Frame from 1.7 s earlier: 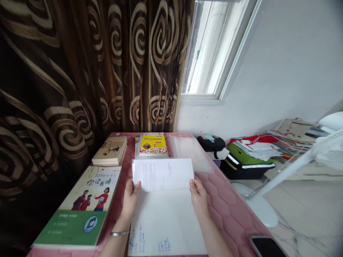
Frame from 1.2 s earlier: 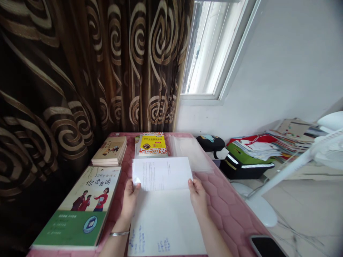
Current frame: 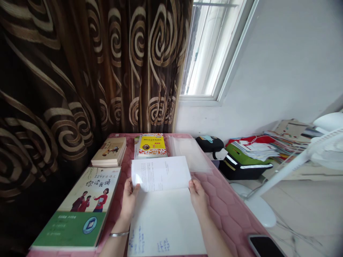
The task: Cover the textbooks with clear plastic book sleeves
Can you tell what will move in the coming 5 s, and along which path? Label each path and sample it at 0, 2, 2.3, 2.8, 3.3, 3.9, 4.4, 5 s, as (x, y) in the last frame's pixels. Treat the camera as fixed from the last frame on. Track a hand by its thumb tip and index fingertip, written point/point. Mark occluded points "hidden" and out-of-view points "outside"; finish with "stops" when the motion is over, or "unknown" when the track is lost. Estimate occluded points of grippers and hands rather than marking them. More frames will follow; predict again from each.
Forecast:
blue textbook with clear plastic sleeve: (163, 197) (163, 198) (164, 198) (164, 223) (163, 220) (164, 219) stops
left hand: (140, 183)/(136, 178) outside/(172, 237) (169, 250)/(173, 234) unknown
right hand: (190, 180)/(189, 185) (184, 176)/(186, 179) unknown

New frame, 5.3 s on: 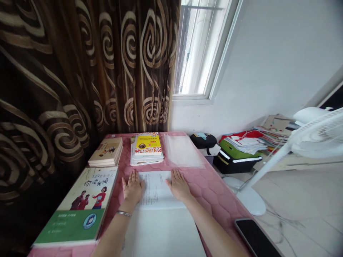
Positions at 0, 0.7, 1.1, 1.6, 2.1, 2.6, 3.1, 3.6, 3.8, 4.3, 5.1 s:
left hand: (141, 180)/(138, 172) (163, 202)/(159, 187) (137, 204)/(137, 190) (137, 220)/(140, 203) (139, 220)/(140, 203) (141, 211)/(143, 199) (154, 182)/(154, 171) (138, 181)/(135, 173) (135, 193)/(136, 183) (136, 196)/(138, 190) (136, 197)/(138, 190)
right hand: (167, 179)/(172, 171) (156, 189)/(158, 181) (171, 193)/(172, 183) (137, 199)/(135, 189) (127, 191)/(128, 179) (166, 190)/(169, 179) (155, 182)/(158, 175) (166, 178)/(171, 170) (161, 178)/(166, 172) (132, 174)/(140, 170) (131, 173)/(138, 170)

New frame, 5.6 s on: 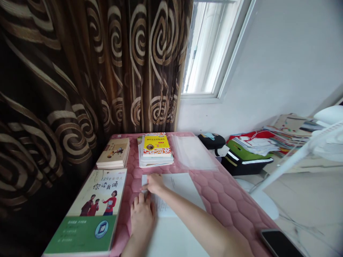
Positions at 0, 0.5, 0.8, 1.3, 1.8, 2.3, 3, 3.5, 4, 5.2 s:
left hand: (148, 202)/(149, 197) (149, 202)/(149, 194) (154, 202)/(153, 193) (199, 204)/(194, 190) (199, 204)/(193, 193) (199, 205)/(193, 195) (197, 202)/(189, 192) (166, 187)/(164, 177) (154, 184)/(149, 174) (194, 250)/(197, 231)
right hand: (143, 188)/(147, 183) (151, 185)/(153, 174) (184, 184)/(184, 176) (190, 184)/(192, 179) (191, 185)/(194, 181) (186, 173)/(191, 174) (188, 178)/(191, 178) (169, 179)/(168, 174) (184, 182)/(185, 175) (169, 183)/(167, 175)

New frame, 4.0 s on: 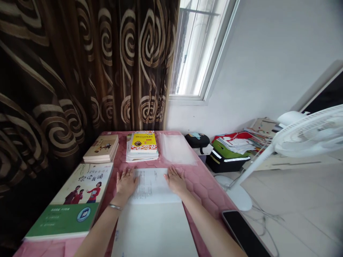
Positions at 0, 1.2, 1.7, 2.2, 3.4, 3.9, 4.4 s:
blue textbook with clear plastic sleeve: (153, 205) (153, 204) (152, 204) (163, 201) (167, 196) (153, 195) (145, 198)
left hand: (138, 177)/(135, 168) (167, 229)/(172, 214) unknown
right hand: (165, 174)/(168, 169) (152, 176)/(152, 169) (153, 177)/(154, 172) (182, 180)/(185, 182) (202, 186)/(199, 191) unknown

